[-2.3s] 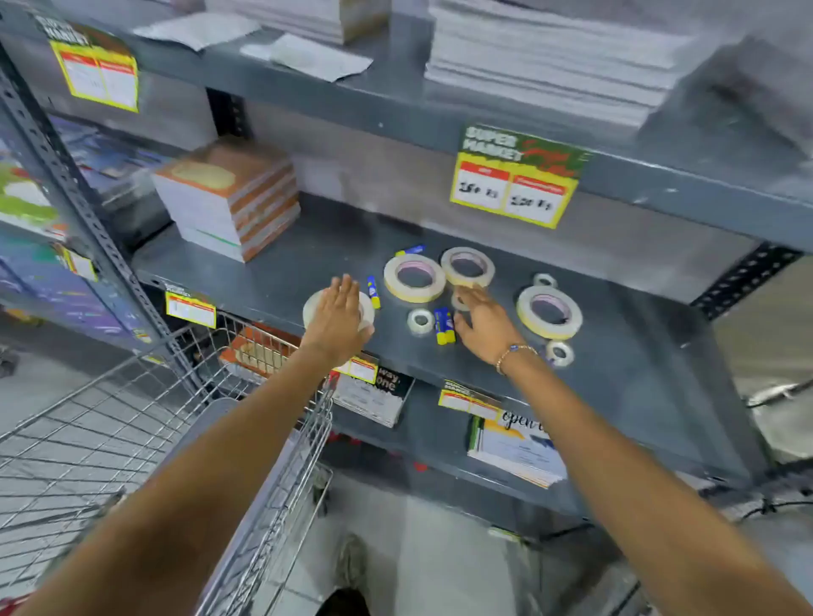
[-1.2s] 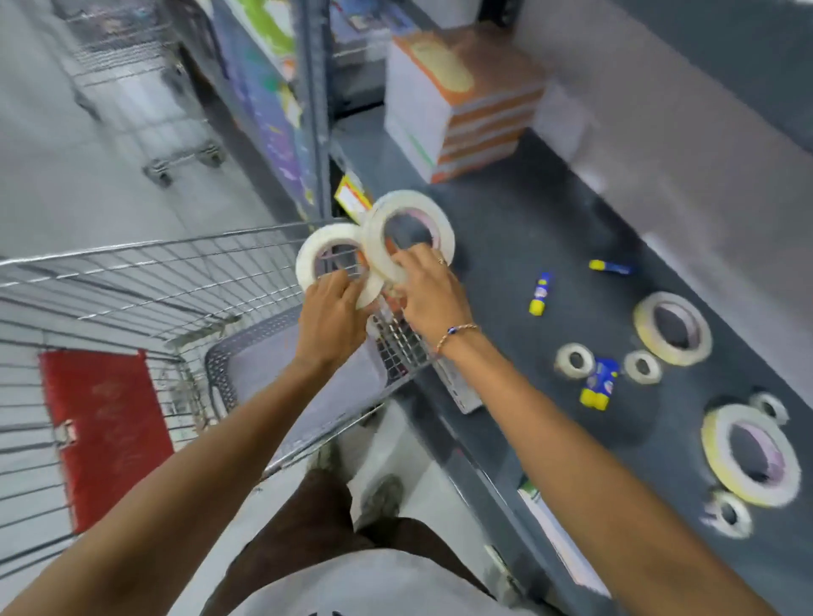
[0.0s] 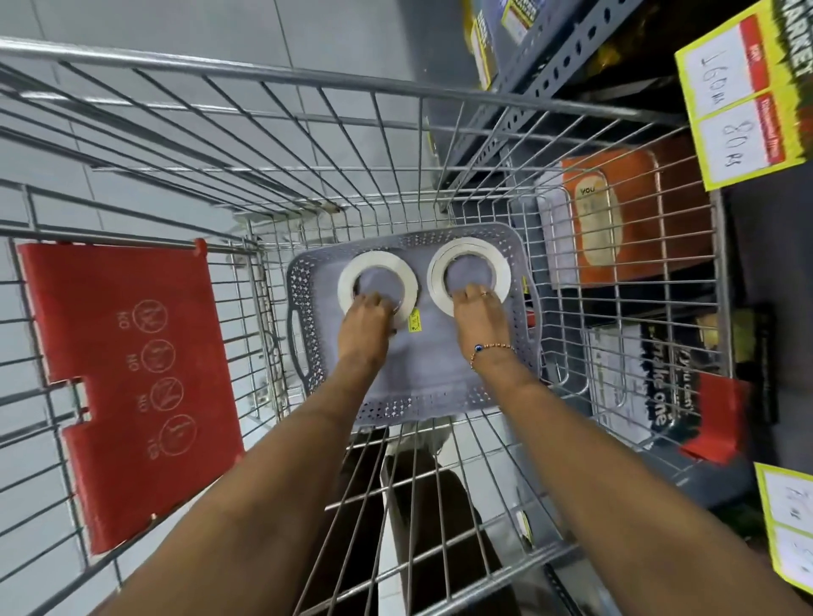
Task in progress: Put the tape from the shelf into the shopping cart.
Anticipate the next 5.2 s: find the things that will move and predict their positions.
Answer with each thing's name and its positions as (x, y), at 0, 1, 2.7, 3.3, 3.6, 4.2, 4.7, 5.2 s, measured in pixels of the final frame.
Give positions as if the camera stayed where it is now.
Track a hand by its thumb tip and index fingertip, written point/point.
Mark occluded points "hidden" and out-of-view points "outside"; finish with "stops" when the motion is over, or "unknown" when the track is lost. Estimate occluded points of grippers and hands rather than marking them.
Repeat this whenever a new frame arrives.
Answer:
large masking tape roll: hidden hidden outside (388, 305) (370, 295) (376, 288) stops
large masking tape roll: hidden hidden outside (603, 292) (489, 290) (465, 276) stops
left hand: (386, 327)/(389, 309) (606, 304)/(609, 228) outside (402, 379)/(408, 352) (360, 344)/(375, 338) (367, 334)/(386, 306) (375, 332)/(390, 311) (377, 336)/(391, 320)
right hand: (476, 322)/(465, 298) (539, 334)/(592, 261) outside (553, 381)/(545, 325) (476, 343)/(470, 301) (469, 318)/(454, 295) (473, 317)/(459, 289) (472, 316)/(457, 285)

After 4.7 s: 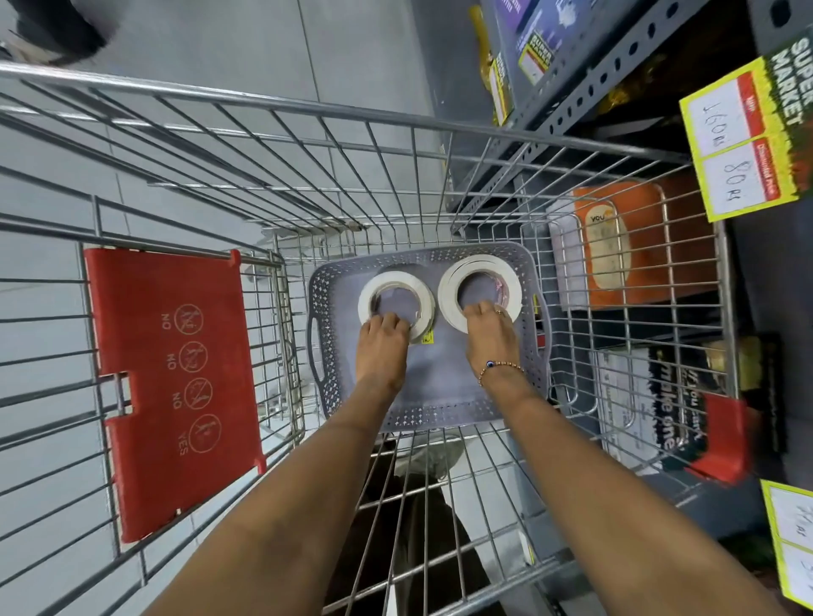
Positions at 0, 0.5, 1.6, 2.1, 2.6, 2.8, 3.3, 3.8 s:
small white tape roll: outside outside outside outside outside outside outside (467, 397)
left hand: (391, 345)/(406, 325) (393, 349)/(407, 334) (488, 329)/(509, 278) outside outside outside outside (489, 428)/(470, 394)
right hand: (486, 334)/(473, 306) (485, 333)/(472, 303) (549, 344)/(597, 291) outside outside outside outside (537, 412)/(534, 363)

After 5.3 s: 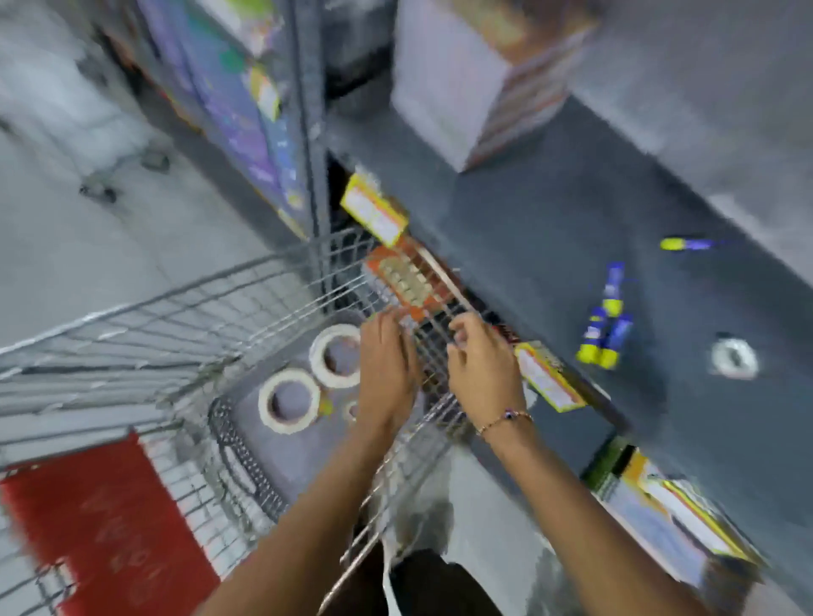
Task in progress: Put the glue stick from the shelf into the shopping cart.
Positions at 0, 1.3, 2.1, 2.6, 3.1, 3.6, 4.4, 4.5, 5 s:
small white tape roll: (733, 358) (723, 335) (340, 413) (361, 404) stops
blue and yellow glue stick: (593, 337) (593, 337) (593, 337) (593, 337) (593, 337) (593, 337) (593, 337) (593, 337) (553, 335)
blue and yellow glue stick: (615, 343) (615, 343) (615, 343) (615, 343) (615, 343) (615, 343) (615, 343) (615, 343) (586, 343)
left hand: (405, 325)/(409, 315) (749, 359)/(734, 307) (356, 429)/(336, 403) (351, 411)/(355, 393) (354, 414)/(353, 391) (345, 399)/(329, 374) (604, 309)/(645, 284) (596, 319)/(646, 304) (608, 362)/(636, 365)
right hand: (455, 345)/(452, 327) outside (388, 382)/(381, 365) (385, 384)/(386, 366) (385, 394)/(386, 371) (389, 385)/(387, 363) (713, 378)/(705, 355) (707, 385)/(687, 350) (676, 380)/(653, 355)

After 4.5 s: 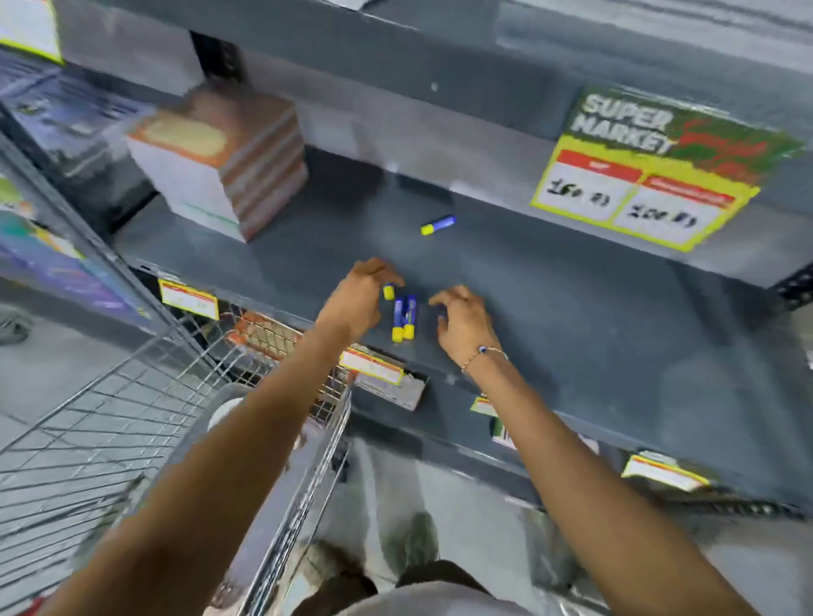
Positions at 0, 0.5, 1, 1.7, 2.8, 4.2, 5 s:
large masking tape roll: (230, 415) (230, 415) (230, 415) (230, 415) (230, 415) (230, 415) (244, 427)
blue and yellow glue stick: (389, 288) (389, 288) (373, 276) (379, 266) (210, 533) hidden (219, 569)
blue and yellow glue stick: (437, 225) (437, 225) (441, 224) (427, 254) (225, 493) hidden hidden
blue and yellow glue stick: (398, 320) (402, 329) (382, 285) (383, 266) (183, 536) hidden hidden
blue and yellow glue stick: (410, 318) (426, 325) (436, 238) (419, 255) (224, 516) hidden hidden
left hand: (361, 310)/(394, 284) (392, 335)/(409, 328) (351, 288)/(378, 259) (375, 276)/(373, 264) (213, 540)/(198, 544) (197, 530)/(189, 515) (217, 510)/(216, 492)
right hand: (449, 319)/(434, 302) (444, 325)/(424, 315) (458, 252)/(435, 231) (434, 271)/(435, 250) (236, 519)/(226, 511) (235, 484)/(234, 485) (250, 452)/(246, 443)

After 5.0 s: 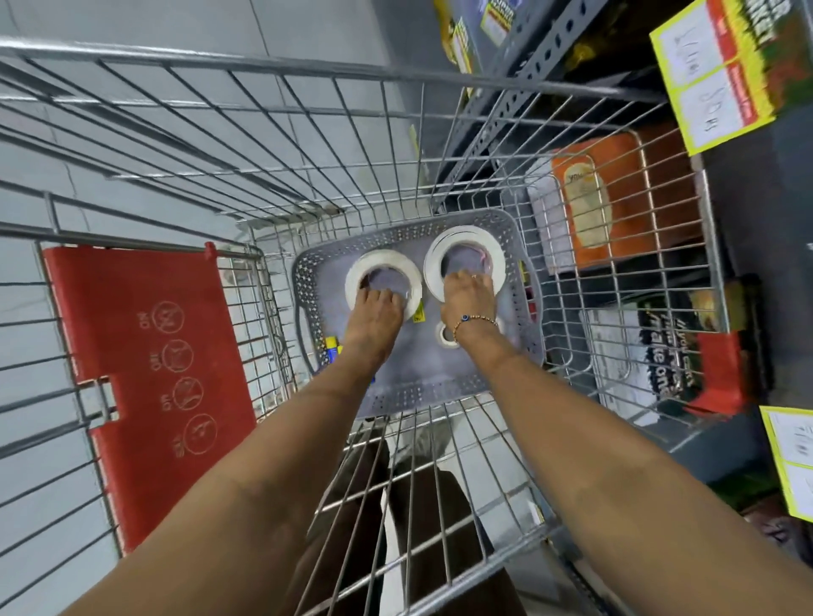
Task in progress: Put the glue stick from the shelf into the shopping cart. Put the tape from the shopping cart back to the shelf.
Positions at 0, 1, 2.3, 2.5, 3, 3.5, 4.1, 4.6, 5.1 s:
large masking tape roll: (464, 262) outside outside outside outside outside outside outside outside
large masking tape roll: (384, 285) outside outside outside stops
large masking tape roll: (465, 267) outside outside outside outside outside outside outside outside
left hand: (382, 321)/(392, 300) (800, 423)/outside outside outside outside outside outside (736, 275)/(774, 146) (337, 361)/(335, 340)
right hand: (453, 301)/(452, 285) outside outside outside outside outside outside outside (420, 340)/(413, 334)

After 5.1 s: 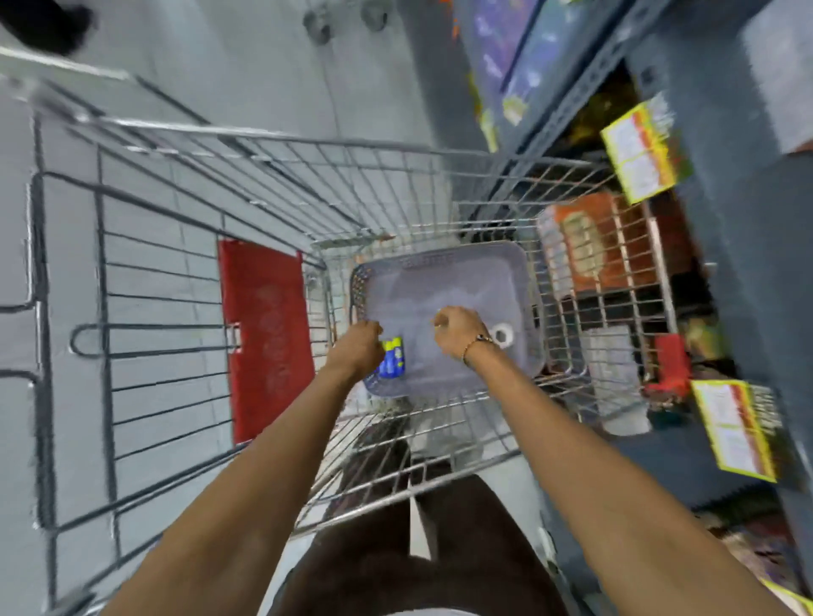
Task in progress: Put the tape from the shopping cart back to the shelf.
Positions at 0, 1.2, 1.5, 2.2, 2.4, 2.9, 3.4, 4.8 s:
small white tape roll: hidden hidden hidden (450, 340) (447, 343) (474, 327) (748, 398) outside
small white tape roll: (502, 338) hidden hidden hidden hidden (485, 329) (772, 415) outside
small white tape roll: hidden hidden hidden (452, 336) (448, 341) (468, 326) (732, 388) outside
small white tape roll: (502, 335) (455, 327) (447, 333) (462, 330) (467, 330) (480, 328) (757, 404) outside
left hand: (378, 344)/(377, 331) (406, 340)/(417, 313) (400, 338)/(408, 311) (440, 329)/(447, 337) (430, 324)/(437, 334) (415, 316)/(418, 325) (718, 312)/(738, 285) outside
right hand: (440, 330)/(436, 328) (447, 347)/(451, 322) (438, 335)/(457, 324) (448, 338)/(457, 326) (451, 337)/(457, 328) (484, 327)/(486, 318) (773, 410)/(766, 385) outside

